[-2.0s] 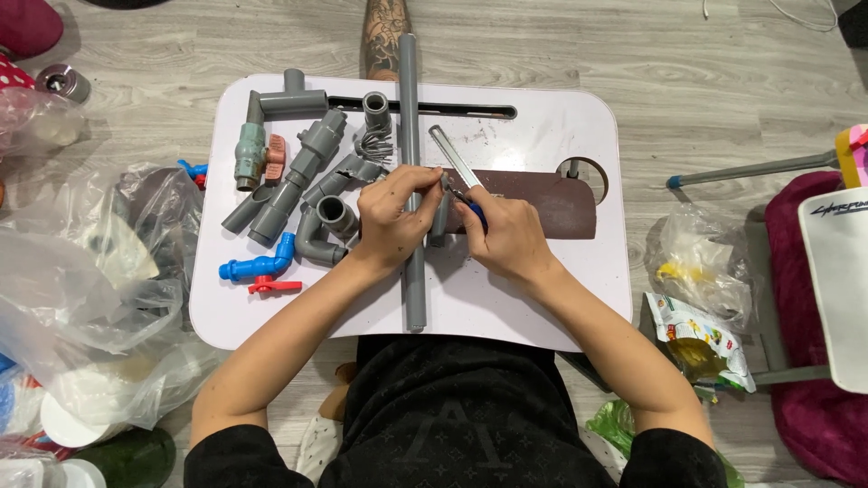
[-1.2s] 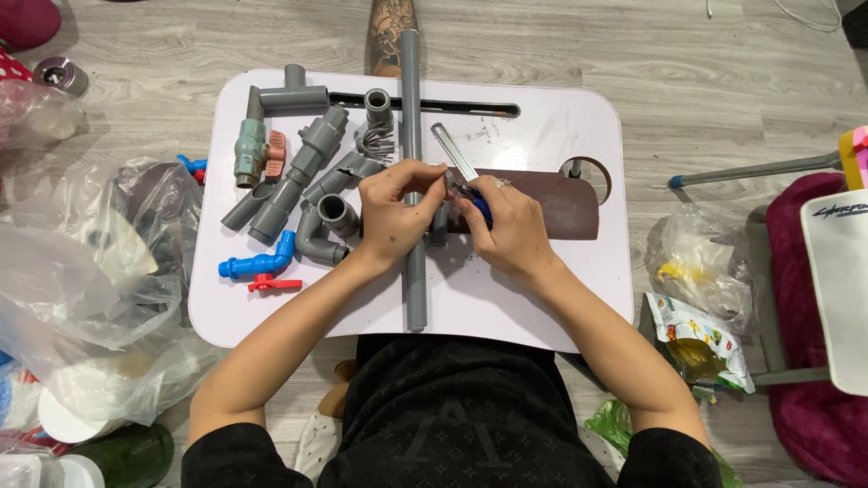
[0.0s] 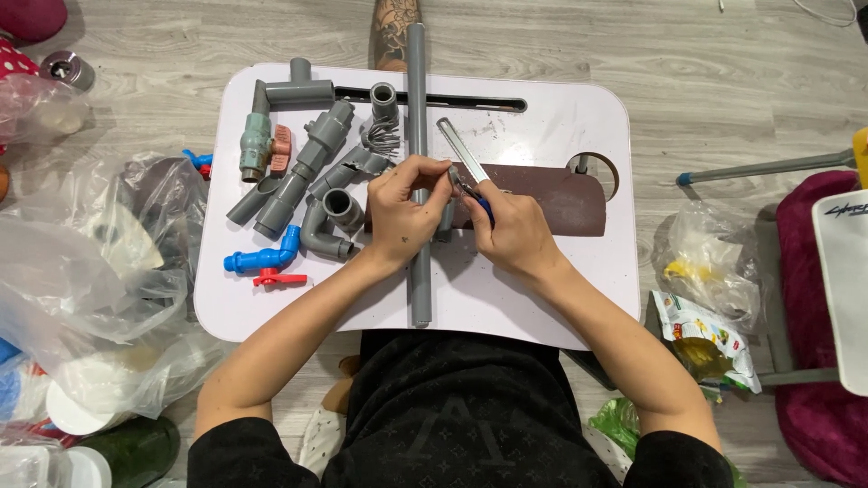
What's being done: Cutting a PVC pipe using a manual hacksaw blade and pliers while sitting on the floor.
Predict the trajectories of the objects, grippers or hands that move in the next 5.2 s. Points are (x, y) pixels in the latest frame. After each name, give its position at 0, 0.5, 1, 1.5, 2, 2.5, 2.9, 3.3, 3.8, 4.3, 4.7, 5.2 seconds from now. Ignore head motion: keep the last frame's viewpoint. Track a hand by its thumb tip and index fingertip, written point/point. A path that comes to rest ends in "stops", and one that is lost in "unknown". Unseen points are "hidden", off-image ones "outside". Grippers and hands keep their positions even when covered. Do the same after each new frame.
right hand: (463, 197)/(477, 209) (463, 195)/(473, 190) (463, 198)/(476, 204) (465, 193)/(479, 196) (463, 195)/(475, 195) (465, 196)/(475, 195) (467, 196)/(478, 197) (465, 198)/(474, 206) (464, 199)/(474, 199) (462, 198)/(473, 205) stops

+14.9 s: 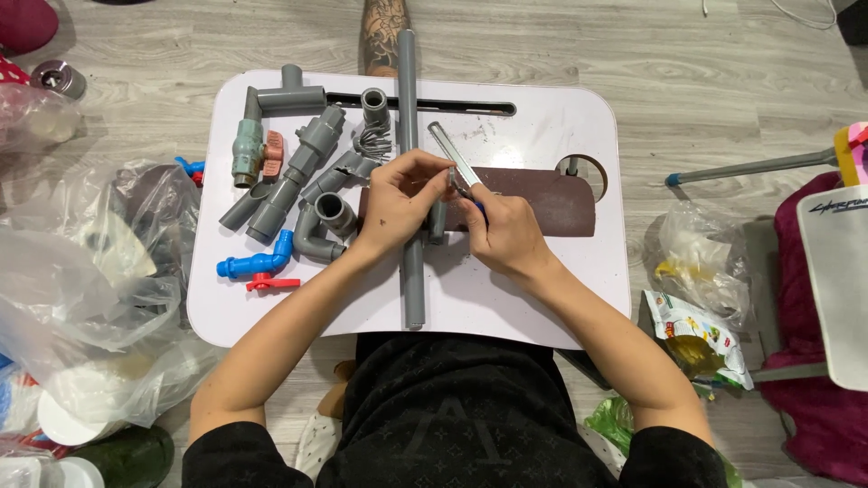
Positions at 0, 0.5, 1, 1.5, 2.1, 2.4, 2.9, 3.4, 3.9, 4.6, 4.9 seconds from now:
blue-handled cutting pliers: (476, 203) (475, 201) (472, 203) (472, 202) (468, 203) (466, 202) (490, 195) (479, 193) (497, 179) stops
left hand: (450, 173)/(456, 167) (439, 166)/(439, 158) (447, 172)/(443, 167) (445, 172)/(443, 170) (444, 172)/(444, 172) (443, 172)/(446, 173) (431, 165)/(435, 164) (442, 182)/(459, 177) (450, 176)/(460, 158) (464, 185)/(465, 179) (469, 191)/(468, 183)
right hand: (458, 196)/(469, 216) (458, 195)/(470, 201) (452, 200)/(463, 193) (454, 199)/(465, 196) (452, 199)/(466, 210) (452, 203)/(467, 214) (469, 186)/(481, 201) (460, 191)/(481, 195) (478, 174)/(494, 163) stops

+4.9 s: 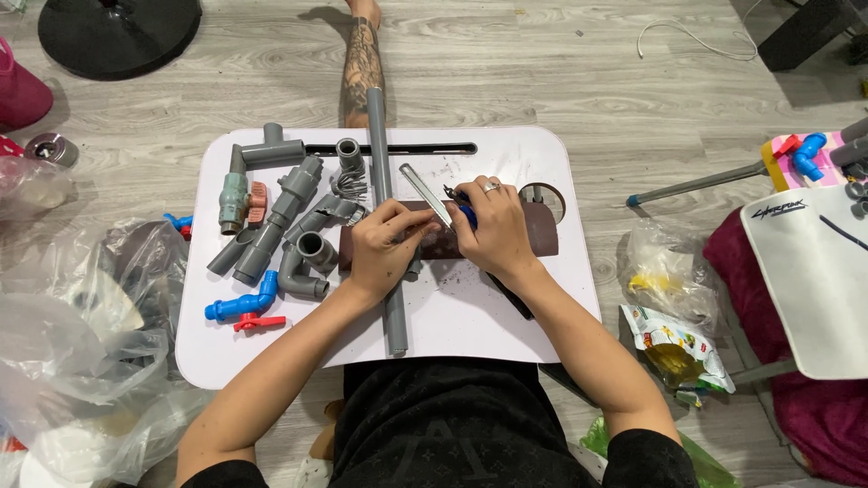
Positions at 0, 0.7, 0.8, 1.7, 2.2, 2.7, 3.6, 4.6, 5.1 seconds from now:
blue-handled cutting pliers: (464, 207) (463, 209) (462, 210) (449, 227) stops
left hand: (435, 220)/(433, 213) (431, 219)/(424, 217) (431, 215)/(421, 201) (418, 207)/(408, 195) (422, 212)/(410, 195) (421, 210)/(422, 188) (427, 212)/(419, 198) (419, 204)/(420, 185) (420, 204)/(420, 187)
right hand: (444, 204)/(455, 196) (443, 205)/(454, 195) (442, 206)/(449, 194) (433, 224)/(437, 215) stops

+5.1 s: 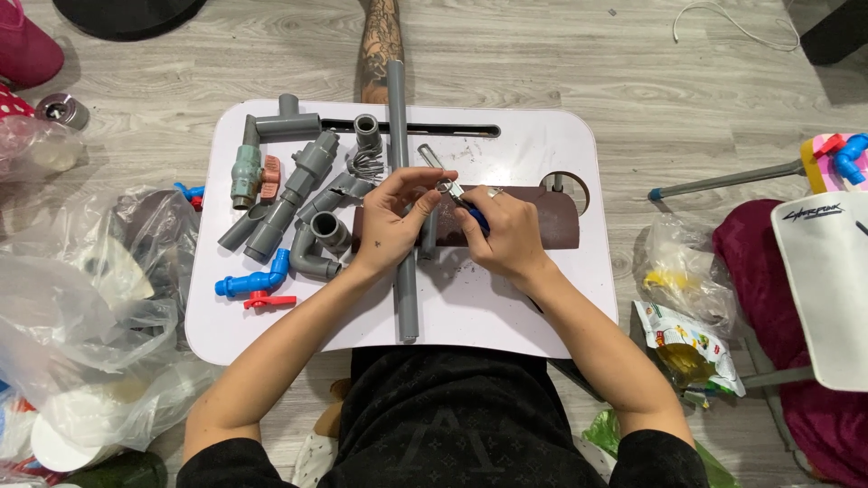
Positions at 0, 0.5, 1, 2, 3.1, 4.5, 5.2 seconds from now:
left hand: (444, 188)/(446, 170) (443, 187)/(447, 170) (444, 188)/(447, 169) (444, 191)/(444, 172) (449, 192)/(447, 184) (443, 185)/(442, 188) (437, 185)/(434, 188)

